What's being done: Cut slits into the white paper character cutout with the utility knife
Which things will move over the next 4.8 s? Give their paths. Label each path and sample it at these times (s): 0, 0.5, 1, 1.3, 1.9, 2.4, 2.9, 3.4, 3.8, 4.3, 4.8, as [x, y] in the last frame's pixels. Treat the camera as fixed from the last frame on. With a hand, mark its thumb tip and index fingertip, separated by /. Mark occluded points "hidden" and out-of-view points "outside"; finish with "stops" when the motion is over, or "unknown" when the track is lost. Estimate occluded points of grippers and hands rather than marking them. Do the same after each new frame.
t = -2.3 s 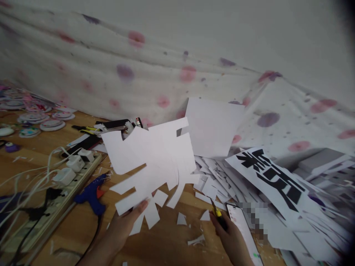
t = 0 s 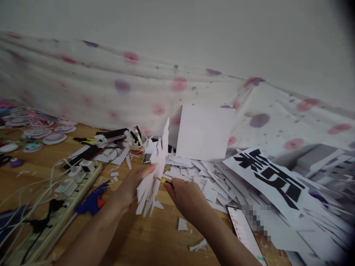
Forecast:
white paper character cutout: [156, 167] [158, 168] [157, 168] [150, 165] [141, 175] [160, 180] [165, 177] [163, 189] [150, 190] [151, 187] [148, 200]
yellow and black utility knife: [175, 185] [175, 186] [175, 189] [175, 197] [195, 215] [215, 196] [213, 170] [212, 177] [219, 194] [220, 208] [197, 227]
left hand: [156, 164]/[157, 179] [162, 166]/[159, 181] [157, 166]/[156, 181] [143, 169]/[147, 176] [109, 200]/[116, 187] [132, 212]/[136, 220] [158, 150]/[155, 143] [155, 154]/[150, 160] [151, 152]/[146, 155] [145, 150]/[140, 154] [145, 163]/[145, 175]
right hand: [167, 182]/[171, 190] [167, 183]/[171, 189] [169, 187]/[175, 192] [169, 195]/[173, 203] [187, 197]/[191, 199] [205, 182]/[211, 181] [199, 161]/[202, 160] [200, 166]/[203, 166] [209, 179]/[212, 179] [205, 199]/[210, 197] [188, 221]/[189, 221]

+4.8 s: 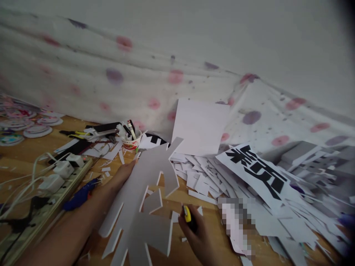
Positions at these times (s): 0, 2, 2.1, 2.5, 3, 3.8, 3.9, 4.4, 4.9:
white paper character cutout: [141, 194] [145, 204] [147, 203] [146, 215] [142, 209] [146, 205] [144, 206] stops
yellow and black utility knife: [190, 219] [179, 232] [187, 228] [207, 221] [193, 207] [186, 220] [185, 217] [178, 223] [171, 233]
left hand: [139, 156]/[138, 169] [138, 167]/[135, 178] [138, 165]/[134, 176] [145, 171]/[138, 176] [170, 173]/[163, 169] [139, 233]/[155, 214] [139, 234]/[154, 218] [150, 234]/[154, 225] [151, 228]/[151, 228]
right hand: [180, 213]/[182, 214] [174, 202]/[171, 210] [180, 206]/[181, 212] [195, 204]/[198, 210] [182, 194]/[186, 192] [177, 207]/[179, 204] [177, 209]/[178, 202] [170, 222]/[169, 217] [164, 233]/[163, 231]

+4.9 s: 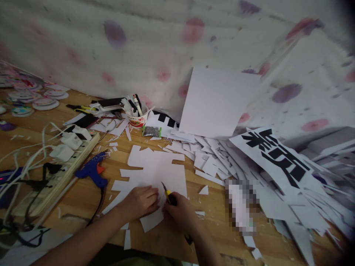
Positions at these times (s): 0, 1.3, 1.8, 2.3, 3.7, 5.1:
white paper character cutout: [151, 183] [147, 175] [147, 178] [151, 172] stops
yellow and black utility knife: [175, 207] [172, 193] [178, 199] hidden [167, 170] [172, 176]
left hand: [157, 201]/[157, 201] [157, 194]/[159, 196] [155, 196]/[156, 198] [168, 182]/[169, 185] [157, 178]/[154, 164] [156, 176]/[153, 163]
right hand: [169, 206]/[168, 205] [166, 191]/[166, 187] [169, 192]/[171, 189] unknown

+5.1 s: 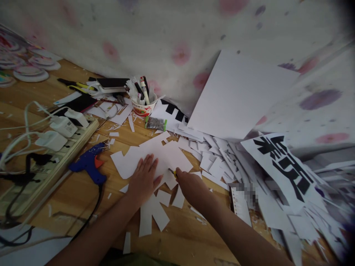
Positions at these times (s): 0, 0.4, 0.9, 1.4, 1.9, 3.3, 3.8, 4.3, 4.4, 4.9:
yellow and black utility knife: [178, 177] [180, 178] [182, 183] [185, 188] [185, 189] [188, 184] [188, 184] [189, 187] stops
right hand: [180, 181]/[178, 175] [184, 183]/[180, 177] [185, 189]/[181, 179] [188, 191]/[184, 183] [188, 192]/[185, 186] [190, 186]/[187, 178] [190, 187]/[186, 179] stops

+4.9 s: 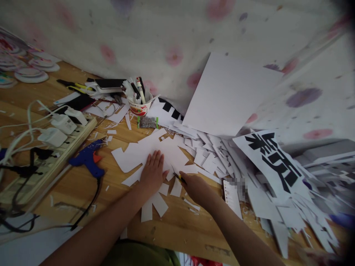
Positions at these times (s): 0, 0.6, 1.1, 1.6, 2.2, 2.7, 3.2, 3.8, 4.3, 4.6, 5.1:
yellow and black utility knife: [183, 181] [185, 182] [172, 166] [171, 165] [170, 166] [177, 177] [181, 182] [183, 185] [187, 173] [177, 165] [175, 164]
left hand: [167, 169]/[163, 156] [167, 170]/[162, 155] [164, 171]/[156, 153] stops
right hand: [183, 182]/[179, 173] [185, 183]/[182, 179] [169, 165]/[170, 166] [169, 165]/[169, 163] [170, 167]/[169, 156] [177, 176]/[175, 165] [181, 183]/[179, 171] [182, 184]/[179, 172] [184, 174]/[183, 169] [173, 164]/[175, 165] [173, 165]/[174, 166]

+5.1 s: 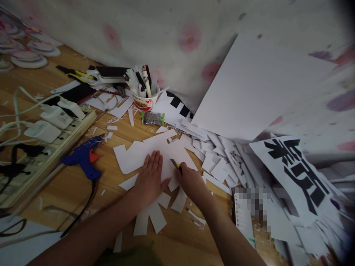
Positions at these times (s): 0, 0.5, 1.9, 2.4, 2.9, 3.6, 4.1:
yellow and black utility knife: [180, 169] [178, 166] [183, 177] [188, 180] [181, 181] [180, 183] [189, 196]
left hand: [170, 177]/[162, 156] [169, 177]/[161, 156] [169, 176]/[161, 156] [172, 186]/[170, 163] [170, 189]/[173, 170] [169, 189]/[171, 174] [167, 189]/[171, 176]
right hand: [178, 170]/[179, 171] [176, 167]/[179, 167] [183, 180]/[185, 180] [184, 188]/[187, 181] [181, 188]/[181, 181] [181, 189]/[180, 187] [179, 187]/[179, 192]

